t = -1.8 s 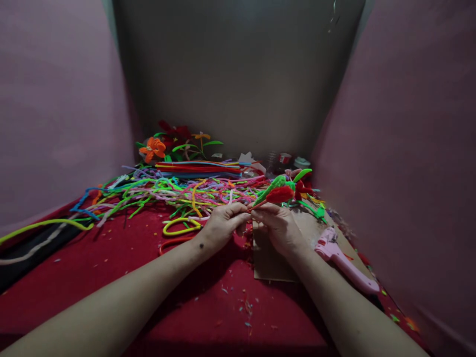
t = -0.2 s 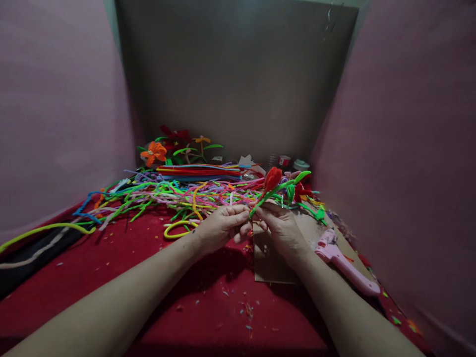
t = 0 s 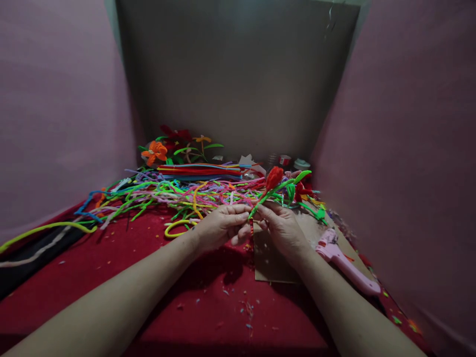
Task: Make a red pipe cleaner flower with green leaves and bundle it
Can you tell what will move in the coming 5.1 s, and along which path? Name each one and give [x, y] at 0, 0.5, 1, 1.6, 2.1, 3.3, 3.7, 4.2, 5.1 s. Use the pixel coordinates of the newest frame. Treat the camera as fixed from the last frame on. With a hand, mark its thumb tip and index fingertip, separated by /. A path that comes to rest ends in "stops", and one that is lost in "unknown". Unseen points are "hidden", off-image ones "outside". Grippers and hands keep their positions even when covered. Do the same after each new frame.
red pipe cleaner flower with green leaf: [271, 186] [270, 189] [274, 189] [274, 190] [270, 190] [267, 192] [264, 191] [265, 189] [264, 195]
left hand: [251, 216]/[257, 218] [249, 218]/[258, 218] [248, 216]/[255, 219] [247, 219]/[247, 228] [250, 217]/[251, 223] [252, 217]/[250, 222] [253, 218]/[254, 222] stops
right hand: [258, 208]/[253, 207] [258, 208]/[255, 207] [258, 208]/[256, 207] [258, 206]/[258, 205] [259, 207]/[256, 206] [256, 209]/[255, 215] [255, 210]/[252, 217] [257, 207]/[256, 214] [253, 210]/[251, 213]

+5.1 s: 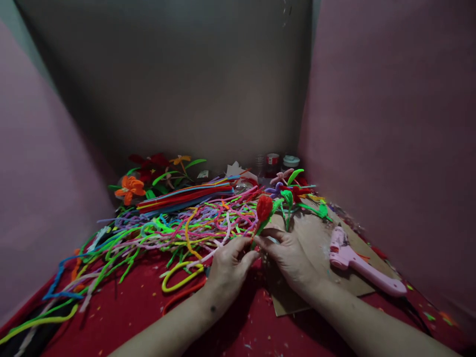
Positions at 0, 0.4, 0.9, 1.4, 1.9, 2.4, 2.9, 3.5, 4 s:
left hand: [258, 252]/[261, 246] [252, 252]/[260, 247] [252, 252]/[259, 251] [252, 254]/[257, 258] [252, 250]/[258, 250] [253, 248]/[258, 253] [257, 250]/[261, 255] [249, 240]/[256, 251] [255, 247]/[259, 254]
right hand: [257, 239]/[254, 240] [257, 241]/[256, 240] [255, 242]/[252, 241] [254, 244]/[250, 243] [256, 243]/[251, 242] [255, 240]/[260, 251] [255, 241]/[257, 250] [258, 239]/[256, 245] [259, 240]/[258, 245]

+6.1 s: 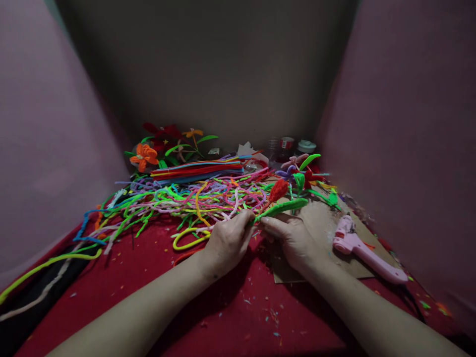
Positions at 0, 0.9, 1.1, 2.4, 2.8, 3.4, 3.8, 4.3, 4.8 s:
red pipe cleaner flower with green leaf: [277, 198] [275, 202] [274, 201] [271, 197] [269, 200] [268, 198] [266, 195] stops
left hand: [255, 228]/[255, 226] [251, 224]/[256, 223] [249, 224]/[251, 227] [257, 220]/[257, 229] [252, 224]/[252, 230] [253, 224]/[254, 222] [252, 218]/[252, 215] [255, 218]/[255, 221] [256, 221]/[255, 221]
right hand: [263, 221]/[259, 216] [262, 224]/[255, 216] [262, 223]/[256, 216] [263, 226]/[257, 212] [261, 232]/[255, 217] [266, 227]/[262, 221] [266, 223]/[267, 226] [267, 220]/[261, 216] [265, 218]/[259, 216]

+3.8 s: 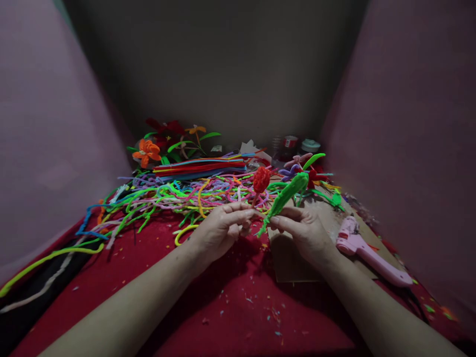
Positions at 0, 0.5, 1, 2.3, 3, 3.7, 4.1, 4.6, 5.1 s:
red pipe cleaner flower with green leaf: [270, 193] [269, 193] [268, 195] [263, 191] [275, 200] [282, 210] [281, 202] [281, 200] [279, 198]
left hand: [256, 216]/[256, 213] [259, 216]/[259, 220] [260, 219]/[259, 220] [251, 211]/[252, 212] [257, 217]/[261, 220] [262, 230]/[258, 227] [262, 224]/[257, 222] [259, 217]/[256, 218] [258, 220]/[257, 218]
right hand: [270, 222]/[271, 225] [271, 219]/[265, 215] [269, 217]/[263, 214] [262, 237]/[257, 205] [265, 226]/[260, 205] [268, 221]/[274, 229] [268, 219]/[269, 224] [270, 216]/[277, 225] [272, 215]/[274, 222]

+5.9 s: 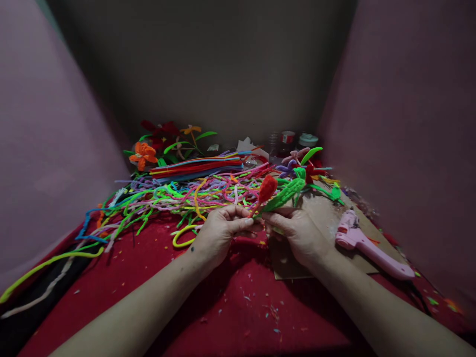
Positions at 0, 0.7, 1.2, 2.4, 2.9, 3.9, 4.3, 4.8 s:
red pipe cleaner flower with green leaf: [269, 195] [262, 191] [263, 190] [278, 198] [282, 199] stops
left hand: [256, 221]/[251, 220] [253, 214]/[251, 212] [248, 213]/[247, 210] [256, 222]/[259, 220] [257, 220]/[261, 216] [259, 220]/[261, 223] [261, 223]/[261, 226] [256, 229]/[266, 220]
right hand: [264, 214]/[265, 222] [261, 221]/[256, 211] [257, 225]/[252, 213] [263, 213]/[260, 214] [266, 207]/[264, 211] [264, 212]/[261, 214] [264, 213]/[259, 216] [265, 211]/[256, 207]

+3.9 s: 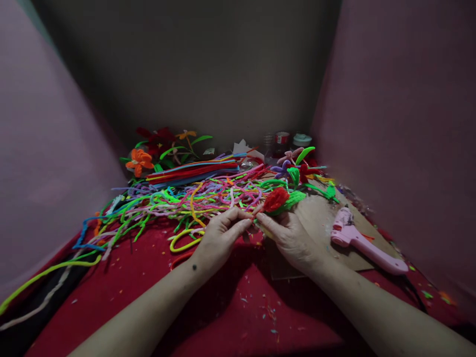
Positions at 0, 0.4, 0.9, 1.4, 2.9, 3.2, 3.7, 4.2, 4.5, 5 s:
red pipe cleaner flower with green leaf: [277, 202] [275, 202] [275, 199] [277, 198] [264, 192] [263, 196] [267, 193] [267, 202] [263, 194] [265, 194]
left hand: [253, 222]/[255, 225] [255, 225]/[255, 228] [251, 231]/[260, 222] [247, 232]/[259, 216] [253, 223]/[252, 236] [250, 235]/[247, 245] [255, 221]/[254, 240] [248, 233]/[246, 252] [253, 229]/[256, 228] [249, 223]/[246, 236]
right hand: [257, 214]/[254, 216] [257, 215]/[252, 218] [258, 213]/[249, 209] [260, 211]/[251, 206] [256, 222]/[247, 212] [256, 229]/[246, 218] [257, 218]/[249, 213] [252, 236]/[249, 229] [253, 222]/[255, 217] [251, 224]/[244, 216]

